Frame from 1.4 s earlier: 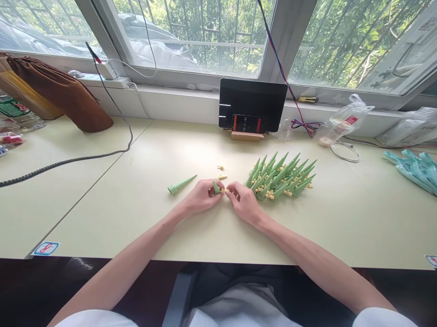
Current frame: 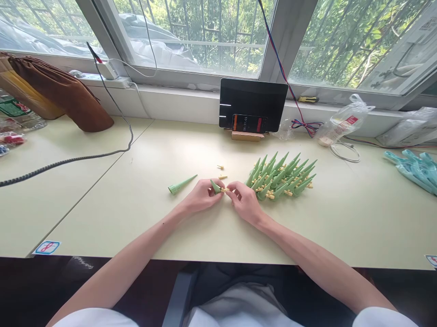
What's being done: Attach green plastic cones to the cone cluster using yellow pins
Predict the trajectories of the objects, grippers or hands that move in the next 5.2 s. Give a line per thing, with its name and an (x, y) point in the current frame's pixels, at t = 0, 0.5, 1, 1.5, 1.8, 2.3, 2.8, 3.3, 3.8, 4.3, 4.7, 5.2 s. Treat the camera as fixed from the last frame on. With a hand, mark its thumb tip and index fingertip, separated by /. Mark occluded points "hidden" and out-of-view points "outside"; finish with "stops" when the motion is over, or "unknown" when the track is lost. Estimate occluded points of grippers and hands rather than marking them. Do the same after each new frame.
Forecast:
right hand: (228, 191)/(226, 193) (227, 190)/(227, 195) (225, 191)/(232, 200) (226, 191)/(231, 201) (226, 192)/(225, 191) (227, 189)/(232, 200) (225, 192)/(229, 199) (226, 193)/(227, 195) (225, 194)/(227, 195) (225, 193)/(226, 194) (228, 192)/(228, 196) (226, 192)/(228, 197)

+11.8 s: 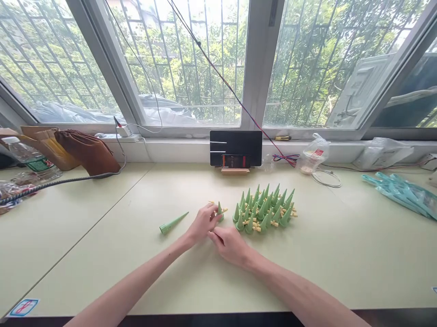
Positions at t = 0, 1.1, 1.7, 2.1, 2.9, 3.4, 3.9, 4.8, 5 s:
green plastic cone: (220, 212) (236, 207) stops
green plastic cone: (172, 224) (172, 224) (172, 224) (172, 224) (177, 221) (191, 214) (201, 215) stops
yellow plastic pin: hidden hidden hidden (213, 214) (214, 225) (213, 225) (214, 226) stops
short yellow plastic pin: (212, 203) (212, 203) (212, 203) (213, 210) (214, 222) stops
left hand: (221, 214)/(218, 218) (233, 205)/(237, 202) (216, 214)/(216, 203) (214, 214)/(215, 216) (183, 221)/(181, 219) (193, 216)/(190, 220) (210, 214)/(204, 218) (211, 216)/(209, 220) (211, 215)/(209, 221)
right hand: (212, 234)/(220, 242) (214, 235)/(223, 245) (213, 235)/(224, 244) (213, 235)/(223, 246) (219, 229)/(217, 233) (217, 235)/(211, 227) (216, 237)/(215, 237) (220, 232)/(218, 235) (220, 231)/(218, 233)

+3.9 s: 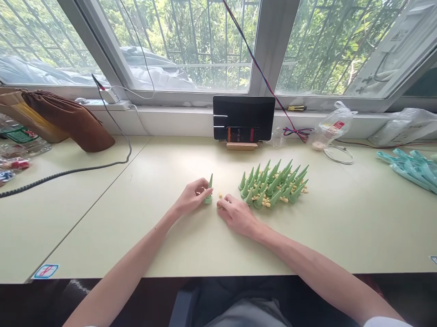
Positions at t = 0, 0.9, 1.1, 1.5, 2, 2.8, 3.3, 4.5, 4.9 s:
left hand: (214, 189)/(208, 192) (216, 190)/(213, 195) (216, 190)/(213, 195) (219, 192)/(214, 198) (219, 193)/(217, 197) (220, 195)/(220, 199) (221, 196)/(220, 199) (220, 194)/(221, 197) (219, 193)/(221, 195)
right hand: (221, 210)/(219, 210) (225, 206)/(223, 208) (225, 204)/(222, 206) (223, 203)/(221, 202) (222, 205)/(219, 202) (224, 203)/(220, 203) (226, 202)/(221, 204) (223, 201)/(222, 200) (225, 200)/(225, 208)

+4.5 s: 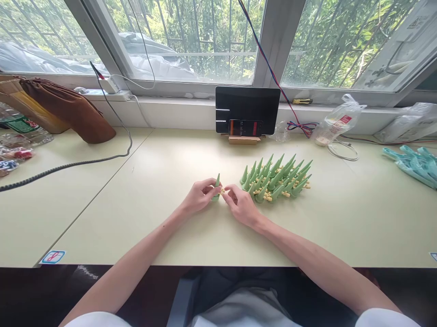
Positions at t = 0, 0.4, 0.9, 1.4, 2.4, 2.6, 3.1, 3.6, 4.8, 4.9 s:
left hand: (221, 188)/(222, 190) (220, 186)/(223, 188) (220, 184)/(221, 185) (222, 189)/(223, 186) (224, 191)/(225, 181) (223, 189)/(225, 180) (218, 185)/(218, 203) (222, 194)/(221, 200) (221, 186)/(226, 185) (222, 187)/(228, 186)
right hand: (224, 194)/(222, 193) (226, 194)/(226, 201) (229, 192)/(224, 195) (230, 194)/(227, 201) (232, 191)/(234, 202) (232, 191)/(233, 200) (232, 193)/(229, 199) (231, 193)/(231, 202) (233, 189)/(230, 196) (232, 189)/(229, 197)

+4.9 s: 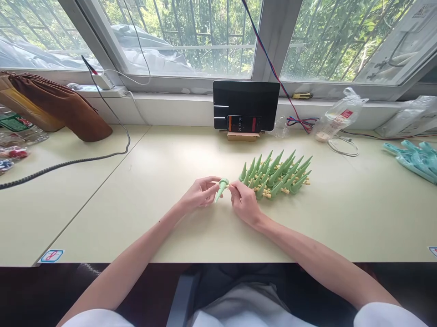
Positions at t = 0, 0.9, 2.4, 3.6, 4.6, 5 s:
left hand: (221, 185)/(226, 183) (225, 192)/(227, 182) (216, 181)/(223, 196) (225, 196)/(232, 192) (221, 184)/(223, 183) (225, 190)/(223, 194)
right hand: (231, 187)/(228, 194) (232, 185)/(232, 198) (230, 190)/(224, 196) (231, 188)/(234, 201) (231, 186)/(230, 196) (230, 190)/(232, 200)

